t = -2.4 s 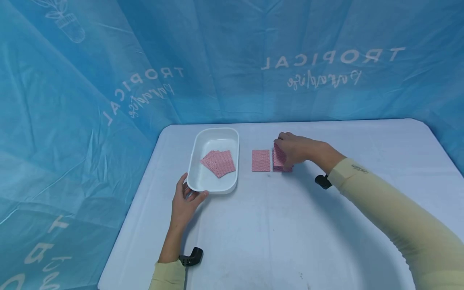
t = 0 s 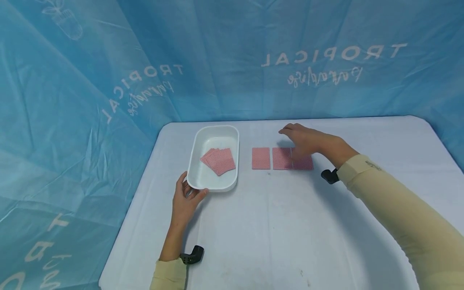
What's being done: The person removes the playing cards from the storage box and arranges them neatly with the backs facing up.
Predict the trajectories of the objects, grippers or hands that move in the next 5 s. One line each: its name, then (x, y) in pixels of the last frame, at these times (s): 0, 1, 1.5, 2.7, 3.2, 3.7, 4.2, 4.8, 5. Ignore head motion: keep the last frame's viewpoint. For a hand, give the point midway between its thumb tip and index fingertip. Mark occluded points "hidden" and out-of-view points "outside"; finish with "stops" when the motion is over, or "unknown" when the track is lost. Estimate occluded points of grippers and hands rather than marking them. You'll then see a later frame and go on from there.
right hand: (285, 146) (251, 146) (238, 149) (224, 162) (225, 162) (225, 162) (225, 161) (221, 161) (221, 158)

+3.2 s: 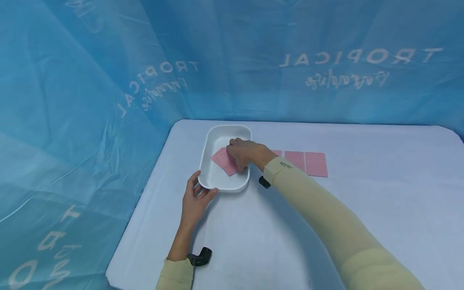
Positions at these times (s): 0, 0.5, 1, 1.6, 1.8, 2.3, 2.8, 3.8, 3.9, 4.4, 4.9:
red-backed playing card: (235, 160) (234, 160) (234, 160) (232, 159) (232, 157) (239, 150) (244, 149) (265, 148) (267, 148) (279, 150) (288, 152)
right hand: (236, 163) (236, 163) (236, 162) (232, 161) (233, 159) (240, 151) (245, 151) (264, 151) (267, 151) (280, 151) (289, 154)

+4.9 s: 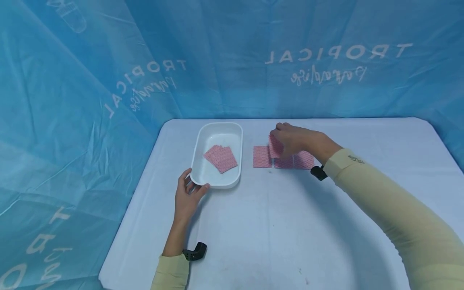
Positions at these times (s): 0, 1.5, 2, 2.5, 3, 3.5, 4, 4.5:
red-backed playing card: (276, 147) (299, 152) (309, 153) (317, 155) (322, 156) stops
right hand: (277, 148) (299, 156) (309, 156) (318, 159) (324, 160) (324, 160) (323, 160) (319, 154)

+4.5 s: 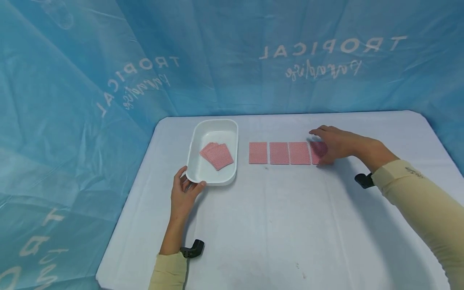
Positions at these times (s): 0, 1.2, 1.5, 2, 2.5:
right hand: (315, 150) (276, 132) (266, 132) (251, 136) (239, 139)

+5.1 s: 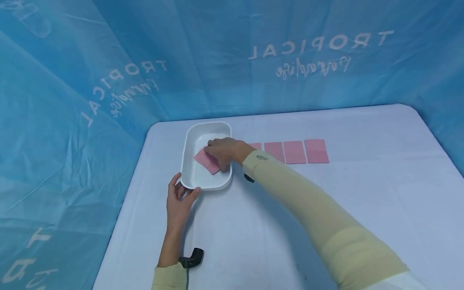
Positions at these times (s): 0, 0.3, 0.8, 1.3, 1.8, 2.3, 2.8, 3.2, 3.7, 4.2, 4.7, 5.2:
red-backed playing card: (215, 160) (215, 159) (213, 159) (212, 158) (212, 156) (213, 153) (214, 149) (220, 147) (233, 148) (241, 149) (250, 150) (261, 149)
right hand: (216, 162) (216, 161) (214, 161) (213, 161) (213, 158) (213, 154) (214, 151) (219, 149) (233, 150) (241, 151) (250, 153) (261, 151)

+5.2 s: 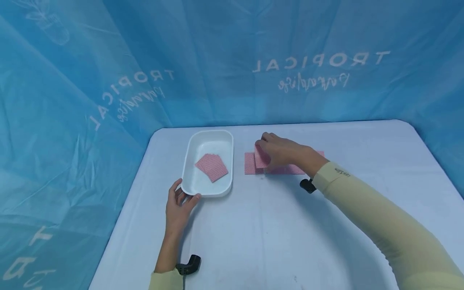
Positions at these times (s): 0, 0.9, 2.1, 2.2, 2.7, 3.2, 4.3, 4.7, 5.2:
red-backed playing card: (262, 157) (275, 158) (297, 161) (299, 161) (308, 161) (316, 163) (336, 162) stops
right hand: (262, 159) (276, 160) (297, 163) (299, 164) (308, 164) (316, 166) (335, 166) stops

